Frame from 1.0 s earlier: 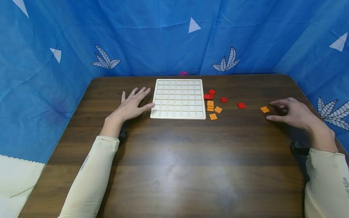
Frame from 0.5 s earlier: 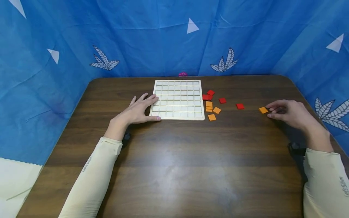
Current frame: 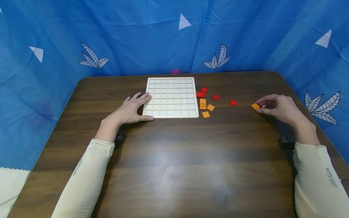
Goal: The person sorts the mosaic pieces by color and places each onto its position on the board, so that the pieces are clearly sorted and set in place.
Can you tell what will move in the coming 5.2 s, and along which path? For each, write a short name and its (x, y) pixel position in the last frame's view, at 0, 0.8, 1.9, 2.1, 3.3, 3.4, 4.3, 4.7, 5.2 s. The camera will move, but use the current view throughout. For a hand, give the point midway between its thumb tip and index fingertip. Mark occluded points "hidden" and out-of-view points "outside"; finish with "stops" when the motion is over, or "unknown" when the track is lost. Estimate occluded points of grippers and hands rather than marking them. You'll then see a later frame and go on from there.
orange square tile: (255, 107) (251, 106) (229, 98) (219, 96) (166, 96) (164, 96) (156, 101) stops
right hand: (260, 107) (254, 107) (231, 99) (220, 96) (166, 97) (162, 98) (155, 102) (157, 103) (166, 101)

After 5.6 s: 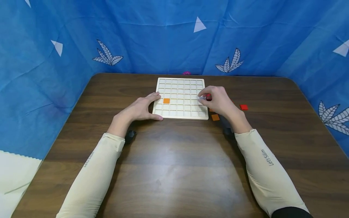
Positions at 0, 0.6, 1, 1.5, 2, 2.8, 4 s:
orange square tile: (213, 104) (213, 104) (213, 104) (213, 104) (213, 103) (194, 98) (173, 102)
right hand: (199, 99) (224, 96) (219, 100) (216, 103) (215, 104) (195, 99) (173, 102)

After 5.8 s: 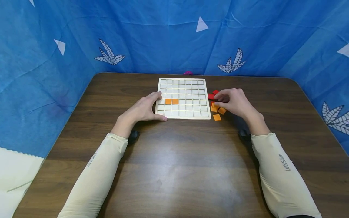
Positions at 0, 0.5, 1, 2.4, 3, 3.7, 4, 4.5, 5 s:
orange square tile: (214, 105) (214, 104) (215, 103) (187, 98) (183, 102) stops
right hand: (216, 102) (216, 104) (216, 103) (186, 100) (182, 102) (187, 101) (197, 101) (218, 103) (222, 109)

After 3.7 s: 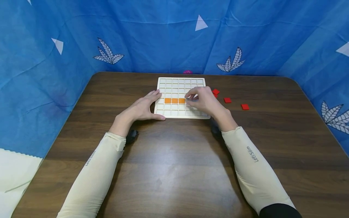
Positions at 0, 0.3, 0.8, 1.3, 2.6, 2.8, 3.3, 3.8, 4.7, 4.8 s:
orange square tile: (221, 111) (221, 111) (221, 111) (221, 111) (222, 106) (221, 105) (213, 100) (198, 97) (189, 100) (189, 100)
right hand: (186, 101) (196, 101) (217, 103) (220, 109) (222, 107) (221, 105) (212, 100) (196, 97) (187, 101) (187, 101)

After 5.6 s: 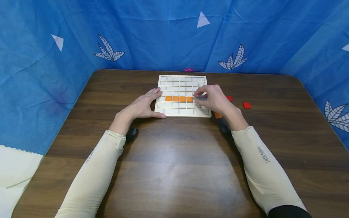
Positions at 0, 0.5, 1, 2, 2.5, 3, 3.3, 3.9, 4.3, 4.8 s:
orange square tile: (215, 107) (215, 107) (215, 107) (215, 107) (216, 107) (215, 107) (214, 103) (202, 97) (197, 98) (196, 99)
right hand: (195, 99) (213, 100) (214, 102) (213, 108) (214, 107) (214, 107) (213, 103) (201, 97) (196, 99) (195, 100)

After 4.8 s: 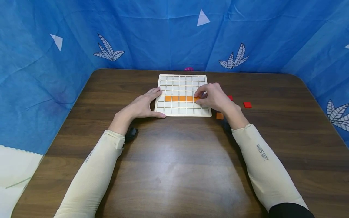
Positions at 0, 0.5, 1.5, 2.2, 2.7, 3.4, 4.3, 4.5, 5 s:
orange square tile: (220, 116) (220, 116) (220, 116) (220, 115) (220, 110) (205, 96) (204, 99) stops
right hand: (196, 100) (200, 100) (220, 107) (216, 115) (216, 111) (202, 97) stops

